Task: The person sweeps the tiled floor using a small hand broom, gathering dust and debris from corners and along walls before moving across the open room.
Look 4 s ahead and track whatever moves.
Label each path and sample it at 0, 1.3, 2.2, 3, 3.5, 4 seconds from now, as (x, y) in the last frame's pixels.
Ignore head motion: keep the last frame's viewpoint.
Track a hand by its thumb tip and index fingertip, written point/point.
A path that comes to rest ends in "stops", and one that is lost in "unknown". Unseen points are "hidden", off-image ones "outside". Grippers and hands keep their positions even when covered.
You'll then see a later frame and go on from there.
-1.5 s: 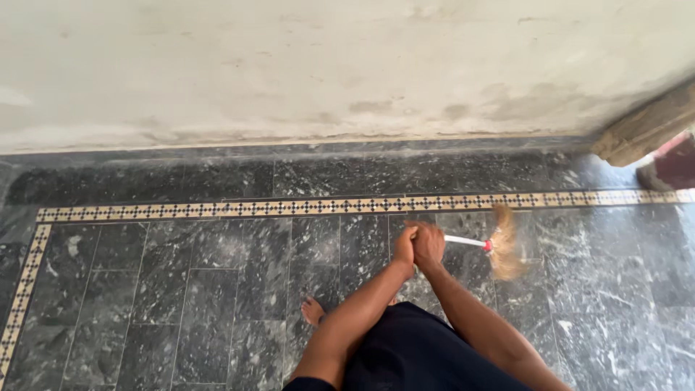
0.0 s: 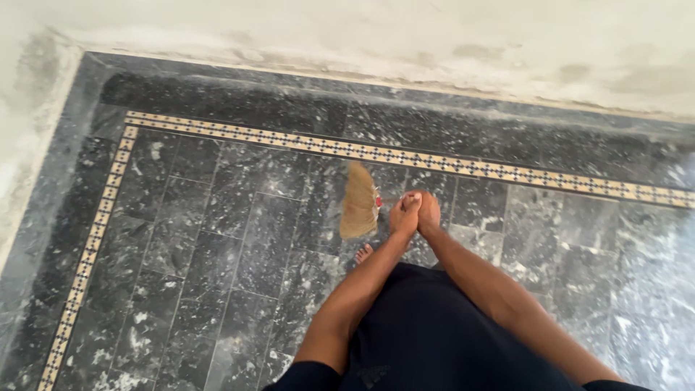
straw broom with long handle: (362, 202) (556, 288) (324, 286) (480, 334) outside (448, 348)
left hand: (419, 196)/(414, 198) (474, 269)/(492, 264) (397, 273)/(388, 262) (520, 351)/(526, 348) (523, 378)/(527, 371) (447, 381)/(438, 350)
right hand: (403, 198)/(406, 196) (475, 264)/(477, 265) (379, 268)/(382, 270) (510, 348)/(513, 345) (523, 376)/(523, 362) (432, 371)/(426, 356)

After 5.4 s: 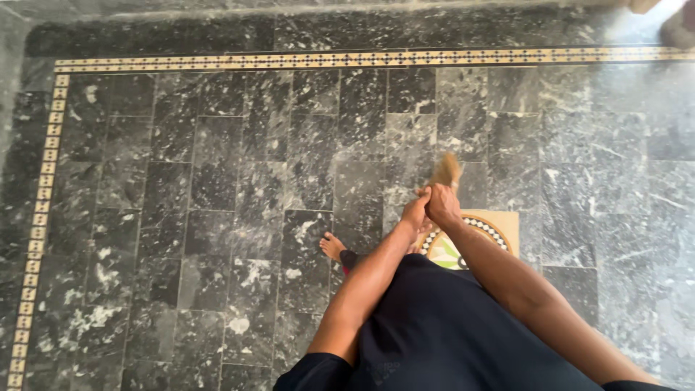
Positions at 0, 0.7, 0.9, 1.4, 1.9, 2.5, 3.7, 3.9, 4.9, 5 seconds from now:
straw broom with long handle: (446, 172) (425, 187) (395, 180) (261, 204) (313, 227) (424, 232) (322, 295) (278, 284) (409, 295) (427, 295)
left hand: (429, 189)/(432, 197) (413, 200)/(442, 188) (395, 199)/(382, 177) (348, 198)/(330, 195) (388, 217)/(383, 214) (465, 239)/(467, 235) (379, 270)/(368, 258) (372, 275)/(358, 264) (450, 294)/(451, 293) (464, 298)/(463, 291)
right hand: (421, 188)/(426, 191) (414, 180)/(421, 186) (381, 173)/(388, 185) (329, 202)/(330, 198) (369, 223)/(373, 218) (452, 240)/(455, 237) (360, 266)/(360, 251) (352, 271)/(356, 267) (441, 297)/(440, 290) (456, 302)/(453, 294)

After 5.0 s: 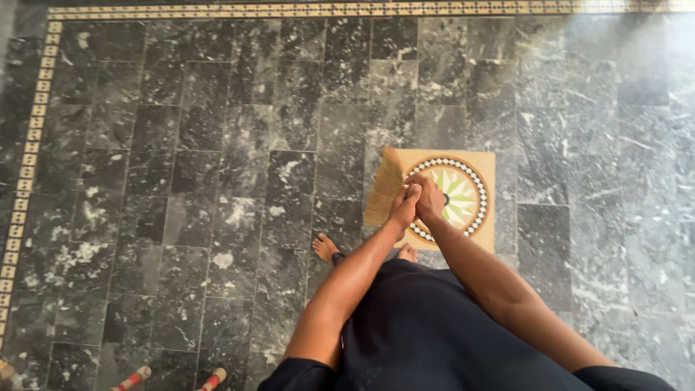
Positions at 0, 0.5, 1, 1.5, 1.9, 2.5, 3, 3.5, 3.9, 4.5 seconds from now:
straw broom with long handle: (384, 188) (539, 230) (439, 217) (268, 239) (315, 257) (428, 237) (549, 249) (366, 318) (261, 356) (317, 390)
left hand: (418, 188)/(420, 189) (441, 209)/(447, 215) (387, 212)/(397, 200) (350, 244)/(336, 233) (381, 250)/(381, 247) (466, 245)/(461, 240) (493, 256)/(481, 247) (396, 293)/(382, 281) (353, 318)/(341, 312) (363, 321)/(360, 321)
right hand: (409, 189)/(408, 185) (443, 214)/(441, 207) (387, 205)/(383, 200) (339, 241)/(341, 234) (374, 252)/(377, 249) (450, 245)/(454, 243) (472, 251)/(474, 251) (371, 291)/(377, 288) (340, 323)/(333, 318) (357, 332)/(356, 329)

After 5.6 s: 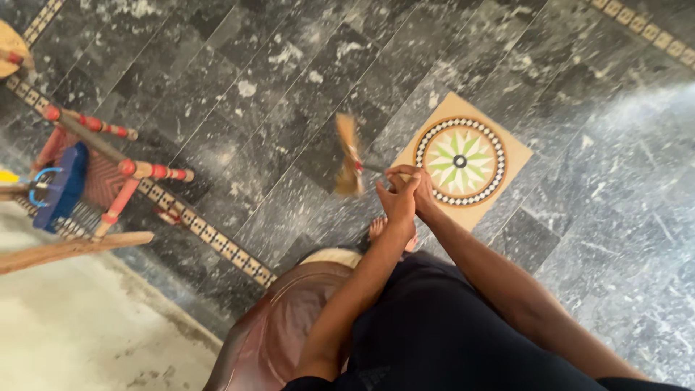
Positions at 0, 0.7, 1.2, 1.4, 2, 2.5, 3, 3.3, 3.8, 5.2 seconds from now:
straw broom with long handle: (349, 160) (352, 205) (430, 186) (464, 196) (452, 178) (361, 230) (402, 233) (457, 242) (592, 276) (541, 347)
left hand: (415, 179)/(383, 181) (422, 220)/(420, 222) (502, 232)/(492, 234) (522, 244)/(513, 246) (460, 218)/(448, 205) (424, 251)/(414, 249) (482, 268)/(464, 254) (540, 287)/(525, 274) (560, 309)/(558, 299) outside/(605, 368)
right hand: (388, 185)/(389, 179) (405, 220)/(407, 216) (483, 224)/(485, 224) (503, 233)/(505, 234) (445, 212)/(445, 215) (404, 241)/(405, 238) (458, 253)/(458, 253) (518, 270)/(516, 269) (557, 292)/(560, 278) (585, 342)/(582, 344)

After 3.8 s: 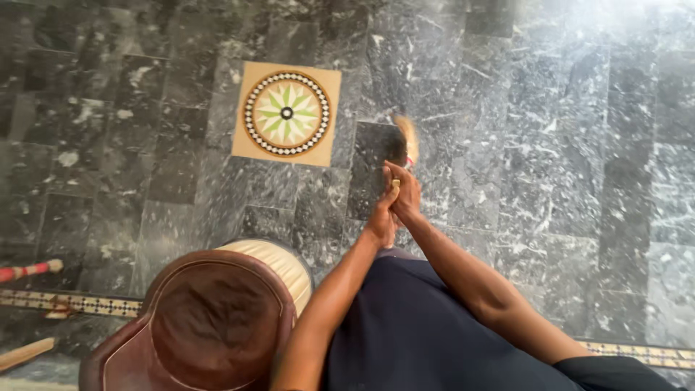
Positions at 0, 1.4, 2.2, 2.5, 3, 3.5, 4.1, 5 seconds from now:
straw broom with long handle: (406, 147) (407, 229) (428, 195) (358, 280) (349, 294) (386, 240) (542, 152) (390, 153)
left hand: (392, 187)/(403, 182) (479, 238)/(462, 218) (427, 227)/(424, 218) (397, 246)/(389, 245) (392, 246)/(386, 243) (457, 217)/(446, 210) (526, 187)/(521, 181) (426, 156)/(423, 144)
right hand: (385, 174)/(386, 162) (443, 206)/(447, 210) (428, 200)/(438, 207) (389, 216)/(394, 223) (374, 259)/(373, 258) (436, 210)/(428, 214) (502, 177)/(501, 167) (432, 159)/(424, 150)

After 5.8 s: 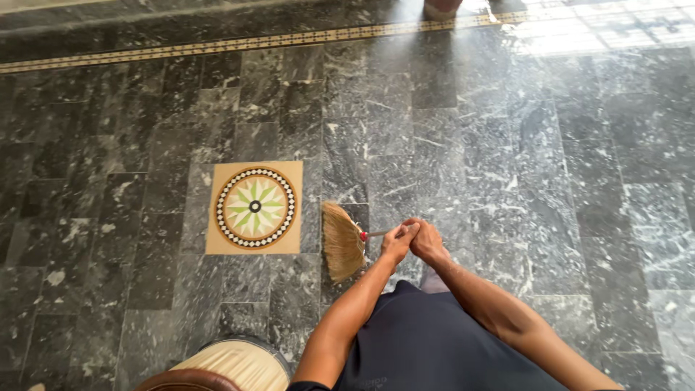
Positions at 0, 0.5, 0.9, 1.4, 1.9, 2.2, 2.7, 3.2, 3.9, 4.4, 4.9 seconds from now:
straw broom with long handle: (344, 240) (410, 179) (490, 153) (389, 195) (341, 232) (363, 220) (432, 174) (593, 124) (311, 188) (332, 184) (419, 112)
left hand: (417, 226)/(408, 227) (444, 176)/(447, 180) (441, 149)/(443, 147) (416, 168)/(407, 169) (415, 188)/(399, 200) (439, 181)/(426, 193) (504, 154)/(492, 165) (485, 122)/(506, 126) (386, 129)/(378, 140) (391, 123)/(384, 139) (472, 71)/(466, 85)
right hand: (403, 228)/(404, 226) (435, 176)/(439, 178) (435, 149)/(438, 154) (401, 173)/(403, 173) (390, 202)/(391, 198) (417, 192)/(414, 186) (485, 154)/(482, 150) (480, 131)/(474, 124) (367, 137)/(362, 138) (374, 135)/(379, 135) (455, 79)/(461, 83)

